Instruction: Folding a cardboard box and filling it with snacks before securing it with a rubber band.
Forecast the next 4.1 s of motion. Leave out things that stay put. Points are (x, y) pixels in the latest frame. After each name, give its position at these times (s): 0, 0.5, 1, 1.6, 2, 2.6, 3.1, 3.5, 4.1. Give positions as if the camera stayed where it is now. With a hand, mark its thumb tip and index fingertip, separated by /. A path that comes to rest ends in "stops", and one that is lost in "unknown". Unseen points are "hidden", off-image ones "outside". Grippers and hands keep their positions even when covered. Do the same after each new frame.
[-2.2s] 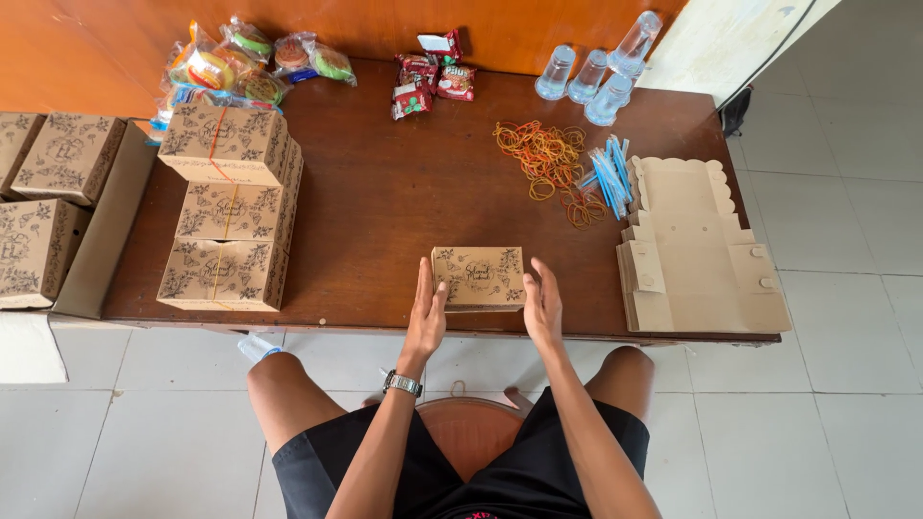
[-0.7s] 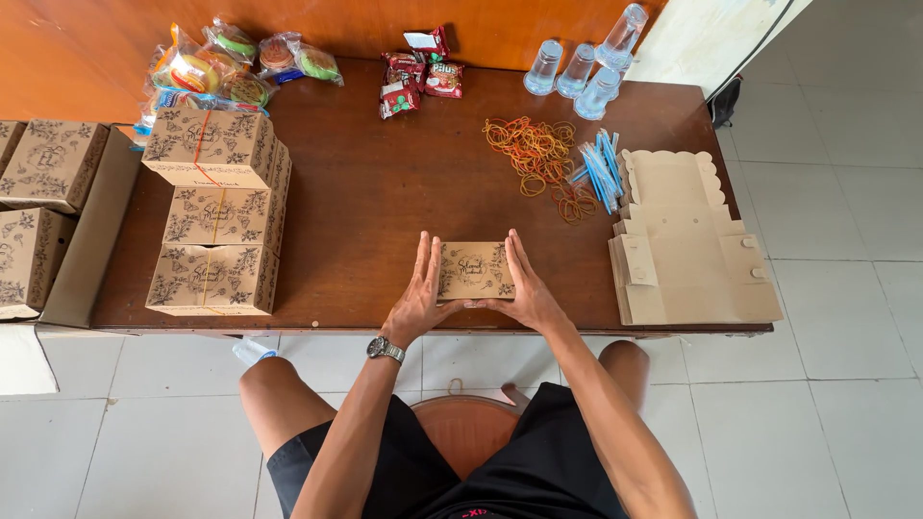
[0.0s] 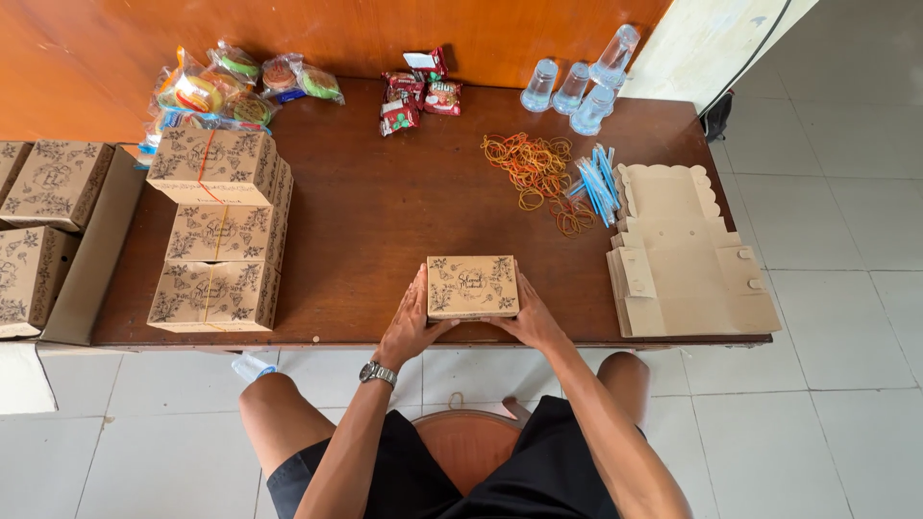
yellow rubber band: hidden hidden hidden hidden hidden hidden (544, 213) (554, 238) (509, 261)
left hand: (463, 325)/(426, 269) (443, 298)/(404, 254) (446, 281)/(427, 246) stops
right hand: (478, 322)/(511, 261) (530, 301)/(544, 262) (506, 277)/(512, 248) (552, 229)/(558, 224) (565, 226)/(565, 218) (541, 239)/(537, 226) (540, 223)/(537, 215) (553, 245)/(559, 237) (546, 274)/(541, 272)

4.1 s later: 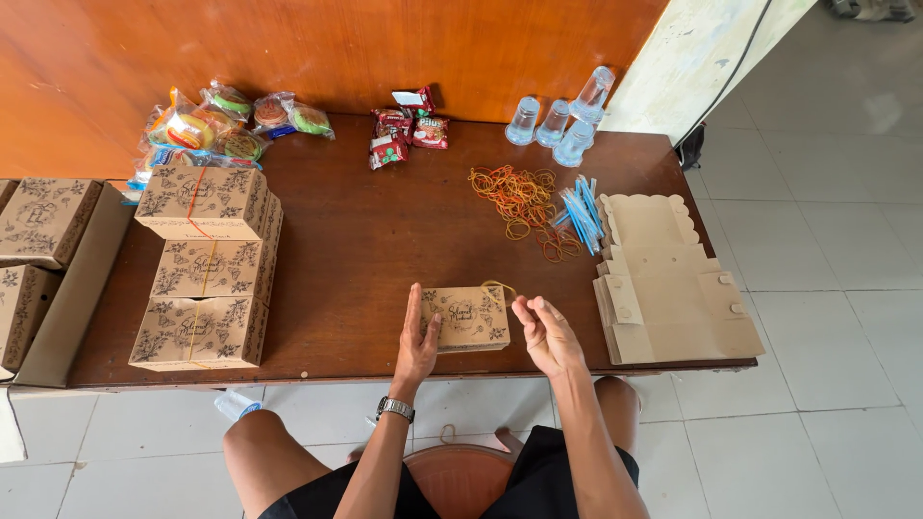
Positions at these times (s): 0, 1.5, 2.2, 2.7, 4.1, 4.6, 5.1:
yellow rubber band: (499, 291) (469, 273) (507, 256) (551, 271) (517, 311) (510, 316) (507, 314)
left hand: (439, 315)/(419, 283) (436, 316)/(419, 283) (437, 314)/(418, 283) (435, 316)/(418, 283) (461, 312)/(430, 286) (429, 333)/(412, 300) (428, 343)/(413, 298)
right hand: (535, 303)/(531, 302) (475, 272)/(475, 269) (510, 255)/(517, 248) (554, 273)/(559, 263) (485, 341)/(509, 295) (490, 327)/(508, 293) (485, 341)/(505, 291)

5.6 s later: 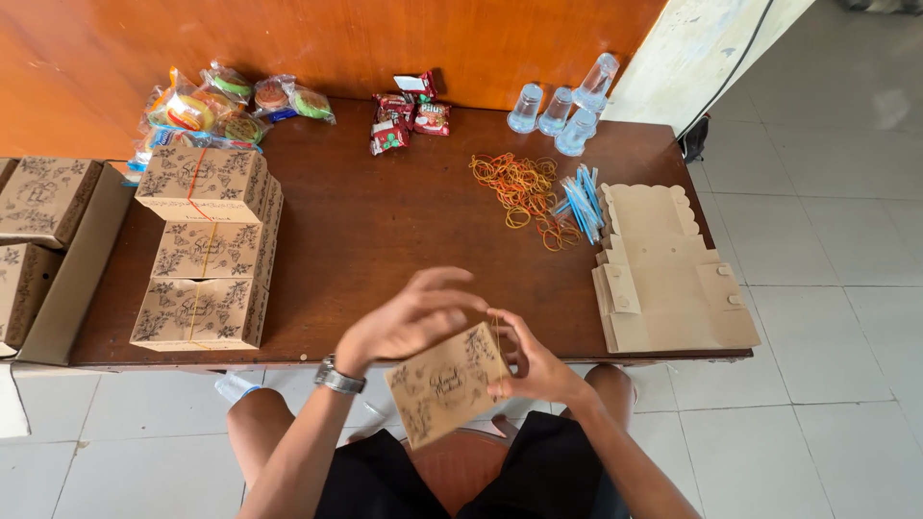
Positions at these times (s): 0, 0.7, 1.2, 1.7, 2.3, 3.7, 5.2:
floral printed cardboard snack box: (448, 383) (470, 468) (490, 467) (499, 441) (494, 353) (469, 283) (460, 291)
yellow rubber band: (499, 337) (512, 426) (507, 438) (510, 425) (510, 346) (476, 289) (468, 290)
left hand: (460, 321)/(483, 305) (489, 399)/(459, 377) (507, 424)/(443, 389) (463, 404)/(448, 404) (418, 315)/(426, 310) (465, 338)/(472, 332) (460, 328)/(462, 327)
right hand: (489, 393)/(489, 309) (537, 482)/(493, 376) (558, 502)/(524, 394) (567, 448)/(535, 346) (547, 372)/(556, 276) (506, 292)/(527, 268) (494, 303)/(512, 270)

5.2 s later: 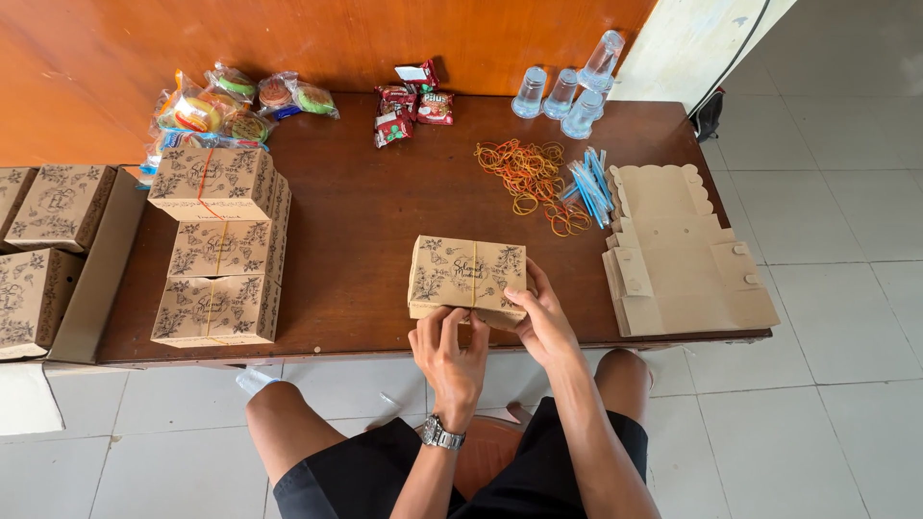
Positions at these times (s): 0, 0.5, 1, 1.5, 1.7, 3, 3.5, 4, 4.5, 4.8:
floral printed cardboard snack box: (467, 278) (474, 281) (476, 300) (470, 299) (469, 299) (300, 241) (198, 239) stops
yellow rubber band: (475, 277) (478, 276) (481, 297) (474, 296) (475, 296) (306, 239) (201, 236) stops
left hand: (467, 314)/(469, 313) (462, 321)/(462, 321) (441, 308)/(427, 284) (432, 299)/(420, 274) (432, 299)/(422, 273) (234, 254)/(237, 237) (107, 247)/(141, 224) (134, 253)/(156, 233) (102, 228)/(146, 208) (125, 231)/(163, 211)
right hand: (500, 289)/(519, 255) (509, 289)/(523, 256) (504, 300)/(519, 271) (511, 298)/(521, 270) (512, 293)/(516, 268) (354, 238)/(362, 206) (247, 243)/(263, 209) (240, 242)/(258, 208) (232, 218)/(263, 192) (231, 216)/(259, 192)

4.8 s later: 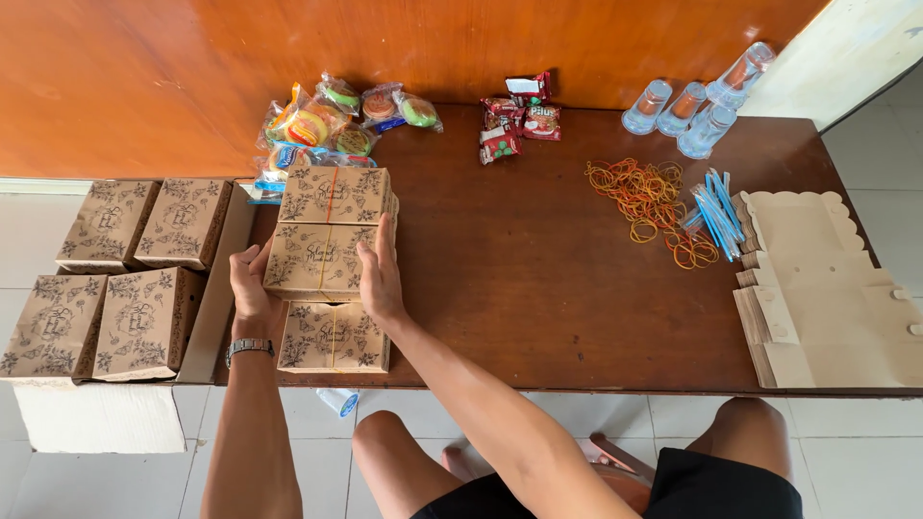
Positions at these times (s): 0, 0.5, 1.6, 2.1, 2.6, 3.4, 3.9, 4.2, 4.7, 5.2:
flat unfolded cardboard box blank: (828, 291) (828, 291) (828, 291) (837, 295) (836, 295) (832, 291) (856, 283) (883, 268) outside (855, 176)
left hand: (251, 250)/(279, 227) (252, 251)/(282, 231) (553, 334)/(547, 307) stops
right hand: (366, 242)/(384, 213) (372, 236)/(386, 214) (734, 333)/(768, 307) (760, 337)/(778, 324) (764, 333)/(784, 320) (836, 318)/(833, 314) (903, 299)/(897, 297) outside outside outside

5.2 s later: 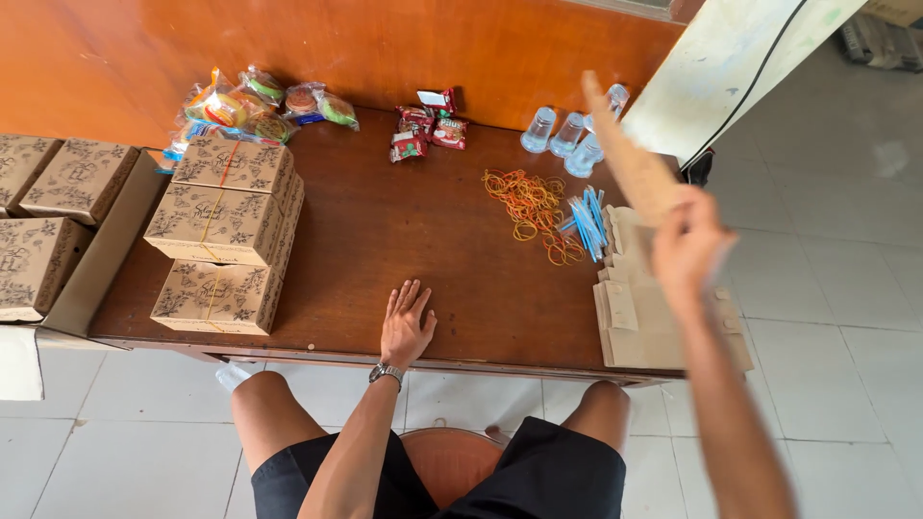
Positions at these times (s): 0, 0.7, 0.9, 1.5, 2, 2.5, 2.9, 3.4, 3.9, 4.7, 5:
flat unfolded cardboard box blank: (645, 180) (471, 268) (471, 267) (462, 270) stops
left hand: (431, 313)/(430, 291) (416, 318)/(404, 292) (413, 317)/(400, 287) (119, 245)/(86, 236) (142, 226)/(176, 256) (152, 248)/(149, 238) (243, 260)/(169, 211) (244, 254)/(172, 217) (327, 295)/(301, 250) (408, 356)/(409, 317) (408, 360)/(407, 317)
right hand: (685, 206)/(680, 196) (481, 327)/(491, 303) (506, 338)/(514, 315) (506, 340)/(511, 314) (505, 340)/(510, 314) (506, 341)/(511, 315) (506, 340)/(510, 315) (506, 342)/(511, 316) (504, 342)/(509, 316) (509, 356)/(509, 321) (510, 361)/(511, 325)

